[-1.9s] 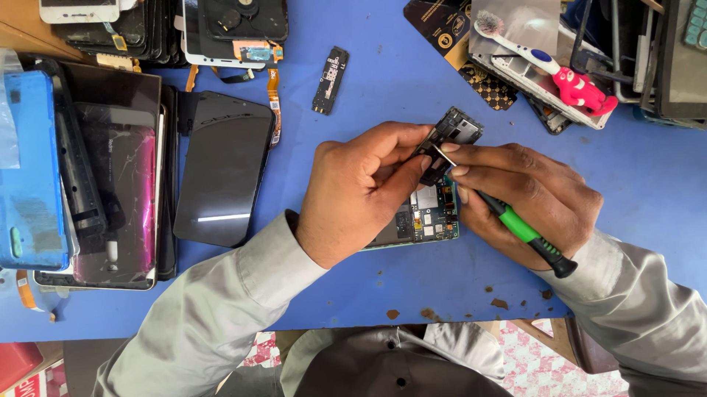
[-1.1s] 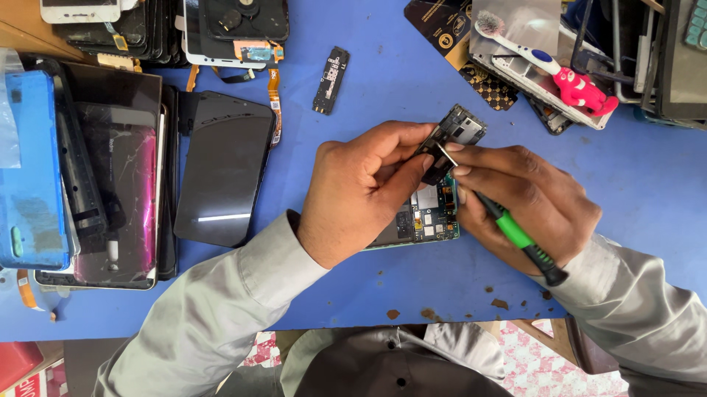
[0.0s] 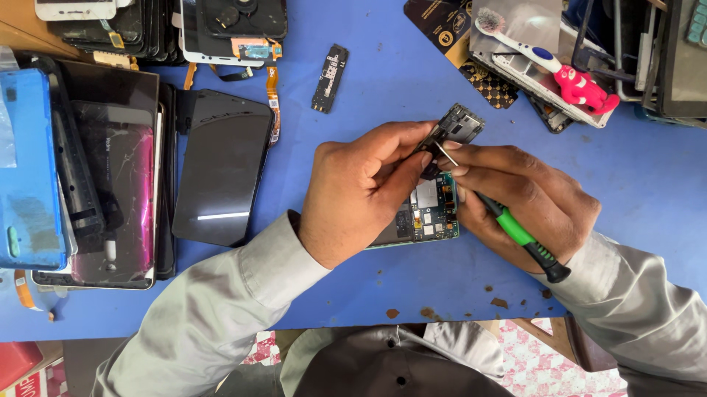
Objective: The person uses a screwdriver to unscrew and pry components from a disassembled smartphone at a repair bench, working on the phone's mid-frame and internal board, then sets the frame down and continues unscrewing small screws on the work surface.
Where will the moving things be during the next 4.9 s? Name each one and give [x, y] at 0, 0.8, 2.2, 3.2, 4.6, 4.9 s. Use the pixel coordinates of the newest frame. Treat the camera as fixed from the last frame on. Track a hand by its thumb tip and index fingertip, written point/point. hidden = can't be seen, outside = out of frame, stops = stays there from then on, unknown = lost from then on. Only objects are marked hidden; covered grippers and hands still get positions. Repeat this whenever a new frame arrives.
green and black screwdriver: [502, 215] [503, 216] [502, 216] [505, 214] [507, 219] [516, 211]
black plastic phone mid-frame cover: [447, 140] [447, 141] [449, 141] [451, 138] [433, 159] [433, 158]
left hand: [425, 158]/[432, 127] [423, 159]/[431, 128] [424, 158]/[433, 126] [426, 157]/[434, 128] [415, 152]/[423, 114] [415, 152]/[422, 110]
right hand: [461, 170]/[469, 164] [457, 177]/[464, 166] [458, 173]/[465, 168] [461, 161]/[466, 157] [464, 183]/[463, 178] [468, 174]/[469, 168]

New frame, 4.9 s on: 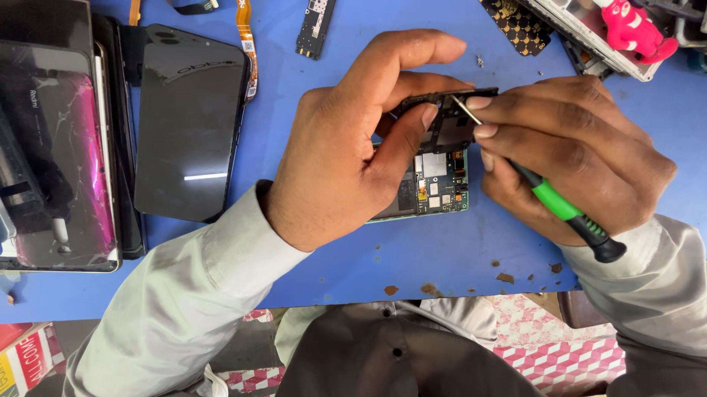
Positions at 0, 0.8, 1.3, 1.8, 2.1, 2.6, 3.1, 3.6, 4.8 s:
right hand: [482, 138]/[487, 133] [476, 149]/[476, 144] [479, 147]/[485, 140] [480, 146]/[483, 138] [483, 139]/[482, 133] [482, 147]/[478, 145] [472, 142]/[478, 142] [478, 142]/[478, 136] [477, 133]/[482, 127]

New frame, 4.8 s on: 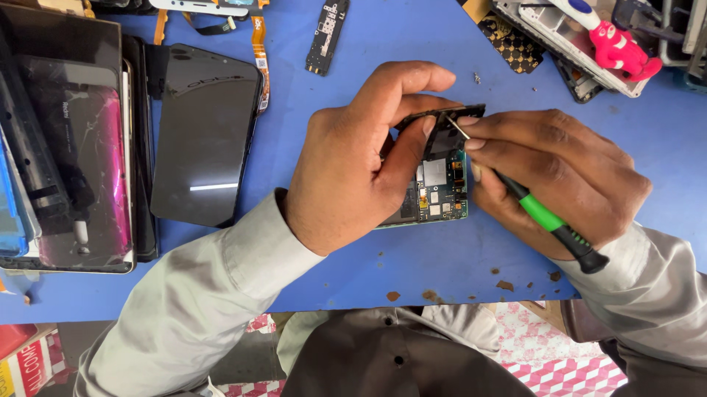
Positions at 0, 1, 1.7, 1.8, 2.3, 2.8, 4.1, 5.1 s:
green and black screwdriver: [526, 198] [517, 212] [510, 210] [512, 210] [507, 211] stops
right hand: [475, 144]/[479, 138] [478, 158]/[470, 157] [478, 161]/[473, 155] [472, 165]/[471, 158] [468, 165]/[465, 156] [467, 166]/[468, 155] [465, 165]/[461, 157] [469, 161]/[467, 159]

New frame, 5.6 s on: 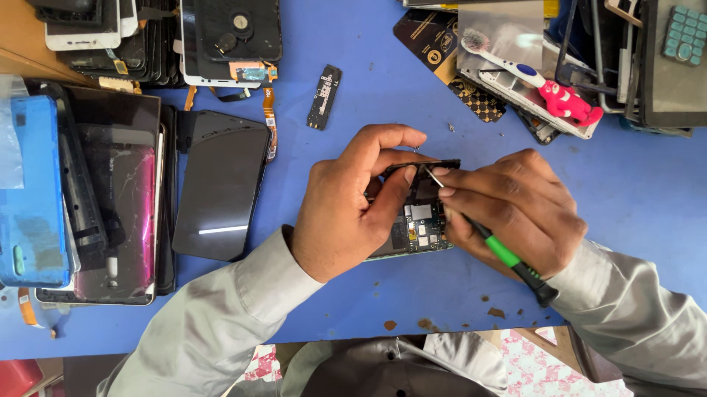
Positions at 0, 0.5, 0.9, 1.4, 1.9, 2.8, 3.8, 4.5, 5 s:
green and black screwdriver: [489, 238] [482, 241] [484, 242] [488, 240] [486, 243] [478, 238] [469, 247] [476, 242] [483, 243]
right hand: [452, 199]/[453, 193] [447, 193]/[445, 194] [453, 197]/[445, 194] [448, 201]/[449, 195] [451, 201]/[448, 198] [444, 199]/[444, 190] [436, 196]/[439, 193] [442, 196]/[443, 192] [444, 201]/[446, 196]

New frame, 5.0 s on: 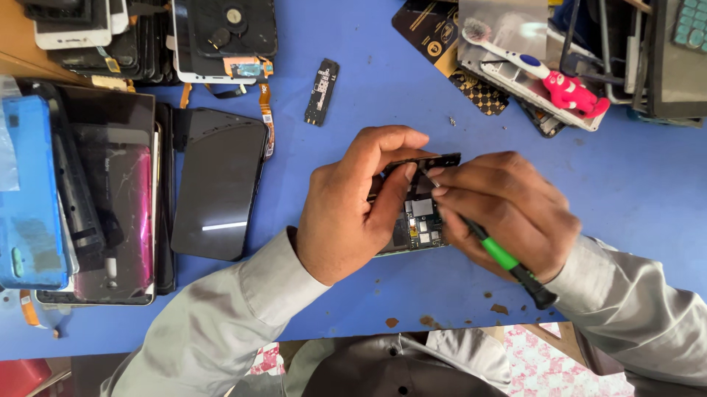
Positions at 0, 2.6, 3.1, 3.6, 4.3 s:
green and black screwdriver: [485, 239] hidden [495, 221] [505, 218] [502, 227]
black plastic phone mid-frame cover: [420, 178] [442, 133] [416, 162] [414, 165] [416, 169]
left hand: [409, 166]/[412, 135] [462, 134]/[464, 111] [417, 154]/[431, 108] [416, 156]/[421, 114] [414, 161]/[420, 136]

